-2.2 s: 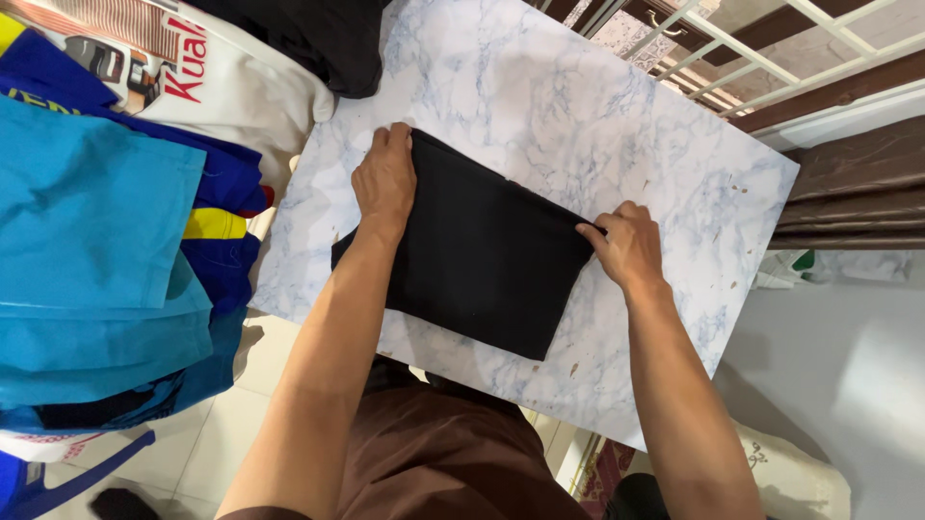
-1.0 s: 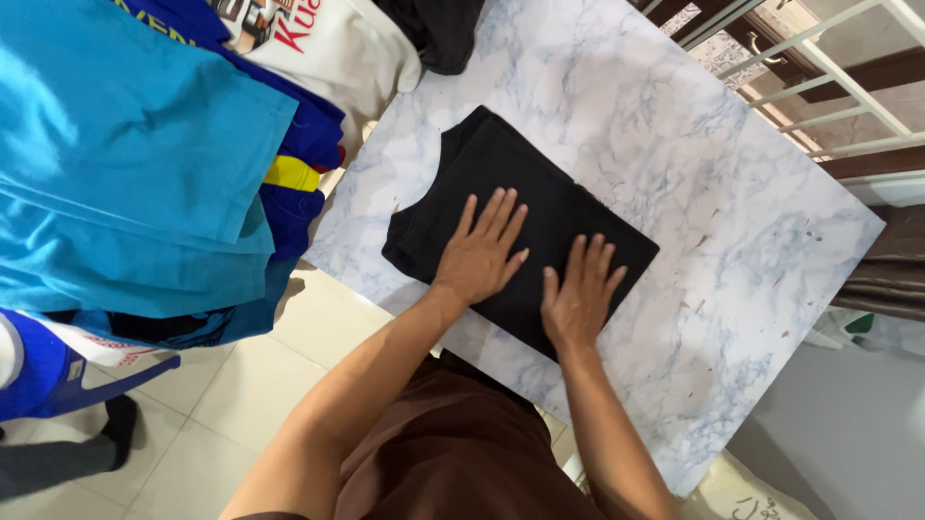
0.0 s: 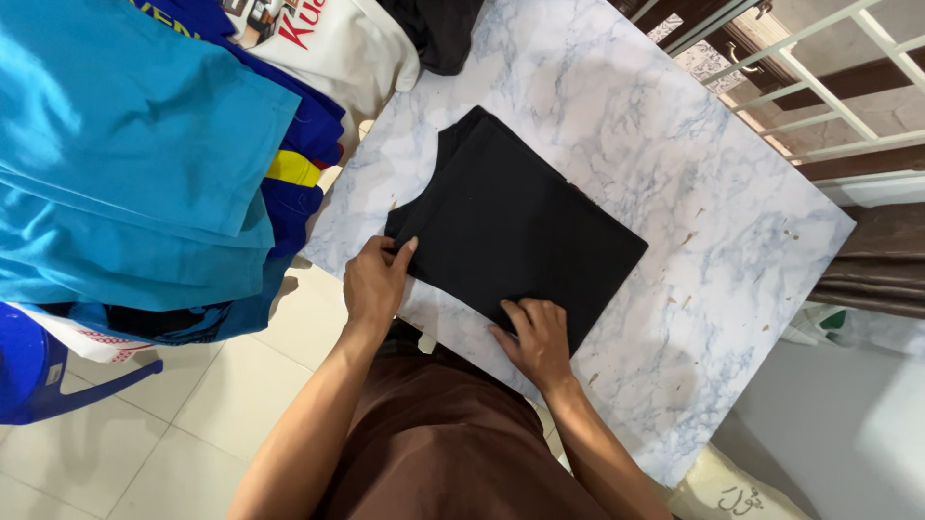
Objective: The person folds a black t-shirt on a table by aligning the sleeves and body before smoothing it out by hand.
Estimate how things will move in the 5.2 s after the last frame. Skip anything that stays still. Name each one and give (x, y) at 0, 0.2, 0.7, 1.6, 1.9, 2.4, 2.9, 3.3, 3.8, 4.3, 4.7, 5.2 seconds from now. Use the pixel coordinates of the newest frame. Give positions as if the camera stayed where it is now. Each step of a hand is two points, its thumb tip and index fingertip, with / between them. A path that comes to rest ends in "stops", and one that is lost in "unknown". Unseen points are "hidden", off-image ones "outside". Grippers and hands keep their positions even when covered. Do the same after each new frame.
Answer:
left hand: (414, 243)/(393, 248) (407, 239)/(399, 254) (424, 238)/(409, 255) (416, 219)/(398, 238) (421, 221)/(399, 240) (436, 203)/(412, 221) (546, 150)/(539, 137) (547, 172)/(558, 151) (563, 214)/(574, 172) (539, 260)/(549, 218) (520, 257)/(525, 218) (463, 229)/(467, 187)
right hand: (494, 326)/(505, 306) (501, 314)/(505, 310) (515, 205)/(516, 199) (489, 108)/(493, 103) (490, 105)/(487, 87) (543, 139)/(547, 137) (616, 205)/(621, 220) (624, 223)/(634, 226) (594, 246)/(628, 222) (579, 260)/(607, 236) (524, 276)/(549, 248) (566, 307)/(592, 283)

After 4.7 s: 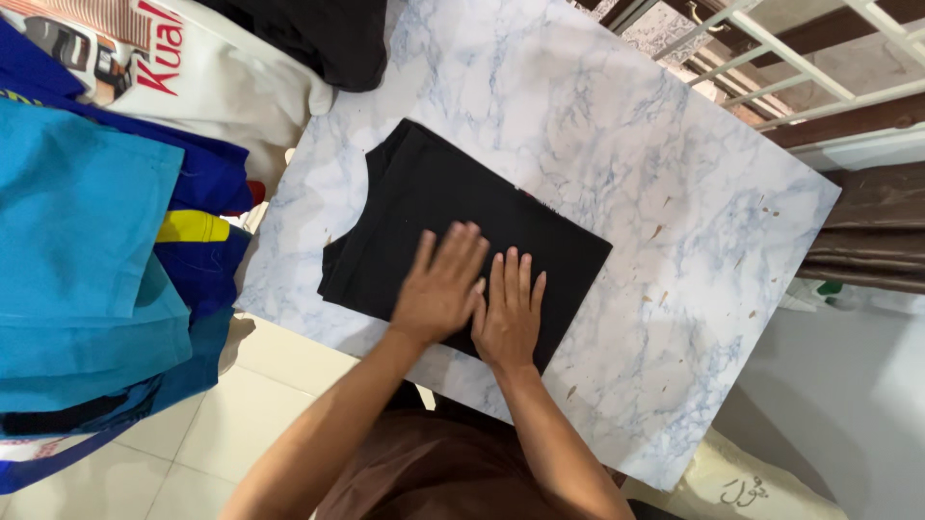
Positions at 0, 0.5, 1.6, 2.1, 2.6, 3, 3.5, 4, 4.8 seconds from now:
black t-shirt with blue neck label: (460, 248) (462, 247) (543, 292) (544, 303) (530, 296) (629, 221) (552, 310) (549, 312) (537, 311)
left hand: (473, 274)/(471, 233) (407, 255)/(403, 210) (563, 303)/(556, 254) (546, 258)/(550, 210) (496, 215)/(496, 187) (534, 176)/(537, 158) (451, 365)/(456, 363) (443, 342)/(427, 329) (523, 304)/(520, 266)
right hand: (483, 292)/(505, 257) (533, 316)/(556, 287) (647, 319)/(671, 314) (607, 291)/(634, 260) (638, 286)/(653, 276) (754, 259)/(774, 247) (623, 406)/(620, 394) (560, 289)/(559, 266) (532, 272)/(530, 241)

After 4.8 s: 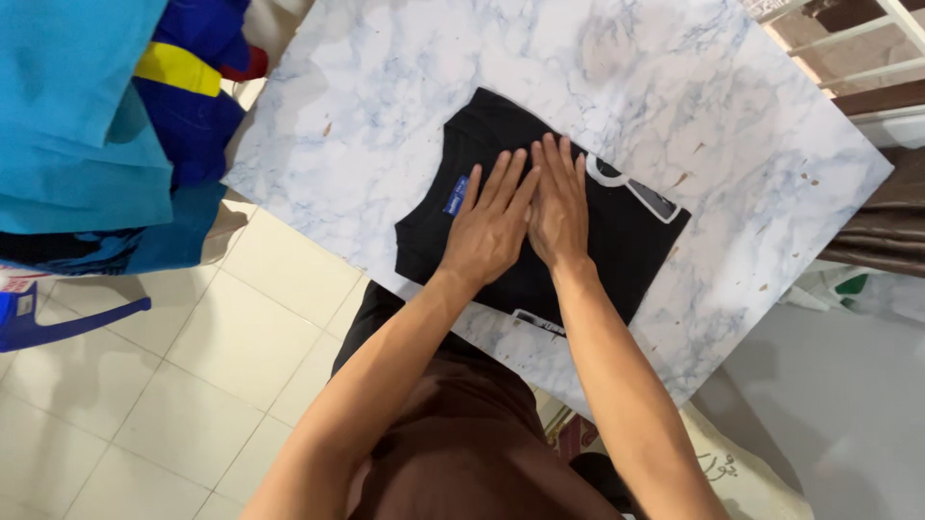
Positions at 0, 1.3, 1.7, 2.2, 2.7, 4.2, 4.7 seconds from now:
left hand: (520, 208)/(524, 164) (580, 163)/(565, 149) (548, 122)/(522, 107) (545, 131)/(517, 113) (586, 224)/(594, 180) (479, 258)/(475, 209) (514, 268)/(518, 221)
right hand: (536, 179)/(540, 144) (611, 165)/(619, 173) (621, 172)/(636, 183) (647, 176)/(660, 191) (600, 210)/(617, 179) (594, 285)/(626, 256) (546, 267)/(571, 234)

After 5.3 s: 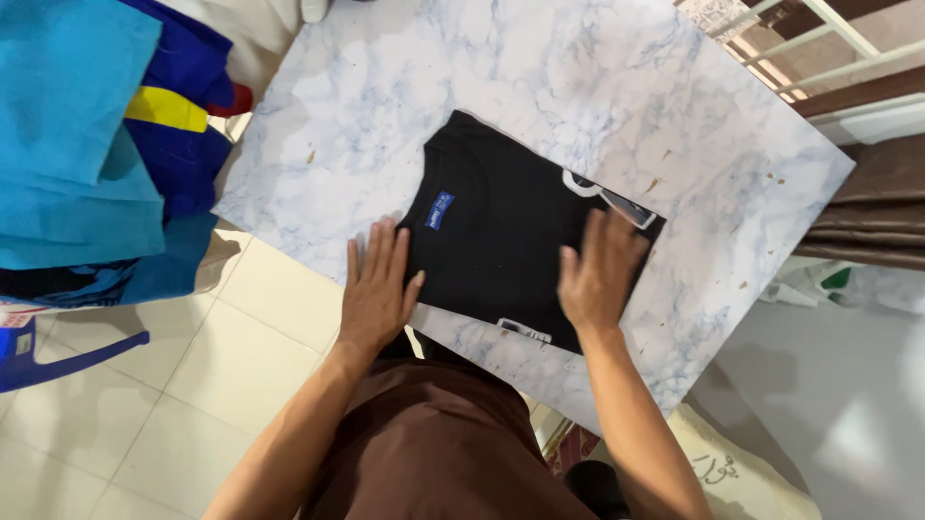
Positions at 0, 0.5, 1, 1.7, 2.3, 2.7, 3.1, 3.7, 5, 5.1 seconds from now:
black t-shirt with blue neck label: (523, 235) (509, 240) (514, 242) (511, 242) (520, 234) (526, 231) (530, 233) (538, 237) (540, 244) (541, 245)
left hand: (420, 275)/(398, 230) (390, 285)/(377, 296) (402, 277)/(387, 270) (416, 257)/(393, 241) (413, 224)/(392, 196) (487, 125)/(471, 114) (515, 129)/(487, 128) (565, 144)/(535, 141) (580, 219)/(579, 168) (579, 221)/(576, 169)
right hand: (559, 249)/(591, 213) (447, 132)/(459, 119) (440, 114)/(454, 120) (438, 111)/(449, 104) (488, 115)/(496, 113) (511, 121)/(522, 126) (546, 137)/(555, 142) (600, 151)/(609, 158) (633, 234)/(674, 205) (637, 237)/(678, 210)

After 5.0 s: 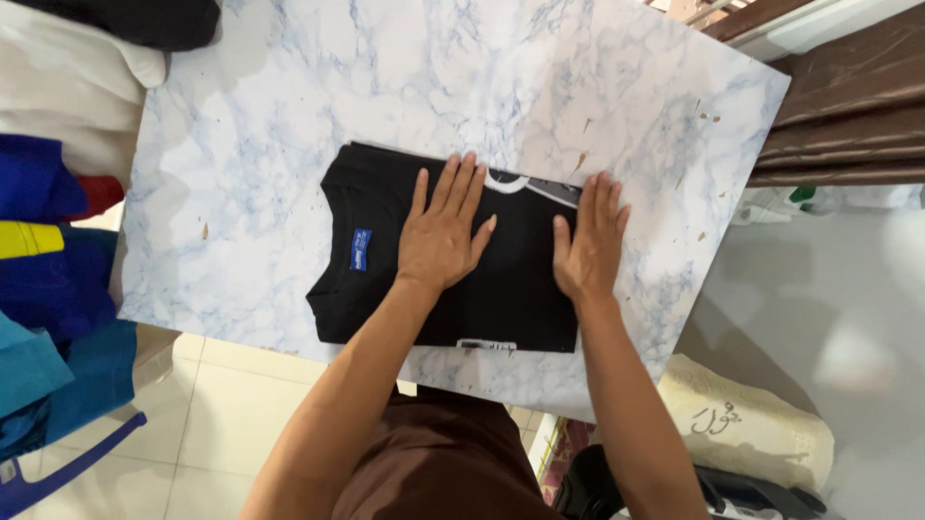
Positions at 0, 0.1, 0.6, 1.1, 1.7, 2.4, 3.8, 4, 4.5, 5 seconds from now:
black t-shirt with blue neck label: (462, 253) (463, 253) (455, 255) (455, 260) (439, 258) (422, 257) (370, 206) (365, 207) (359, 207) (370, 206)
left hand: (494, 221)/(480, 167) (492, 222)/(476, 169) (486, 291)/(483, 247) (411, 319)/(404, 271) (333, 327)/(291, 311) (318, 313)/(307, 296) (399, 249)/(369, 199) (398, 248)/(369, 199) (379, 231)/(354, 179) (389, 124)/(384, 57)
right hand: (556, 216)/(591, 177) (562, 218)/(597, 181) (504, 280)/(523, 244) (530, 297)/(555, 255) (431, 267)/(444, 214) (336, 130)/(357, 127) (365, 33)/(370, 25) (360, 31)/(360, 20) (391, 135)/(387, 95) (400, 190)/(421, 140)

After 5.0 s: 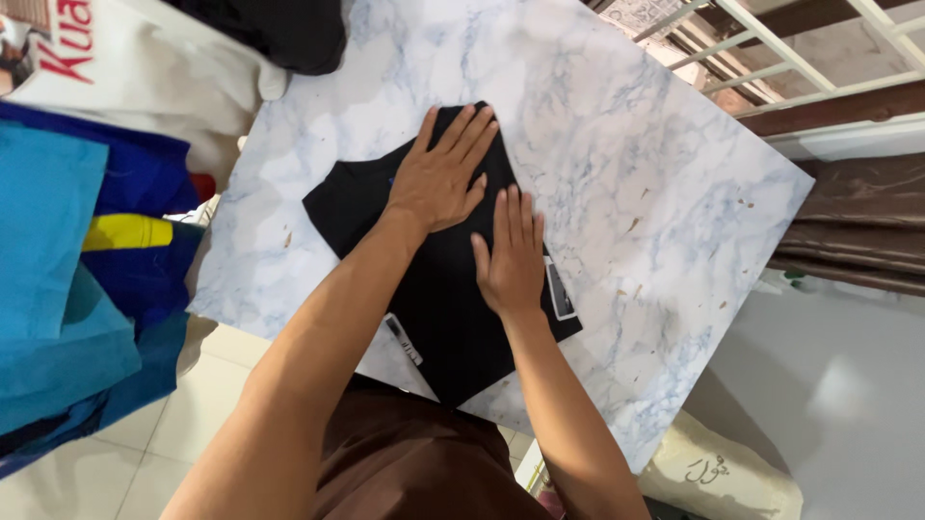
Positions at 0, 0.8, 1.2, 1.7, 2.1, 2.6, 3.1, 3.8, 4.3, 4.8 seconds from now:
black t-shirt with blue neck label: (448, 248) (448, 246) (448, 246) (434, 254) (438, 262) (427, 254) (418, 267) (425, 261) (416, 256) (413, 257)
left hand: (483, 179)/(492, 122) (437, 251)/(439, 199) (409, 223)/(412, 174) (413, 302)/(417, 255) (405, 315)/(404, 261) (307, 217)/(271, 186) (345, 225)/(336, 211) (378, 251)/(393, 266) (355, 249)/(369, 291) (307, 213)/(316, 221)
right hand: (478, 237)/(506, 197) (438, 330)/(458, 289) (447, 357)/(469, 319) (426, 363)/(436, 327) (409, 349)/(423, 311) (459, 264)/(476, 237) (414, 178)/(385, 124) (385, 219)/(372, 195) (332, 217)/(337, 188) (329, 195)/(317, 151)

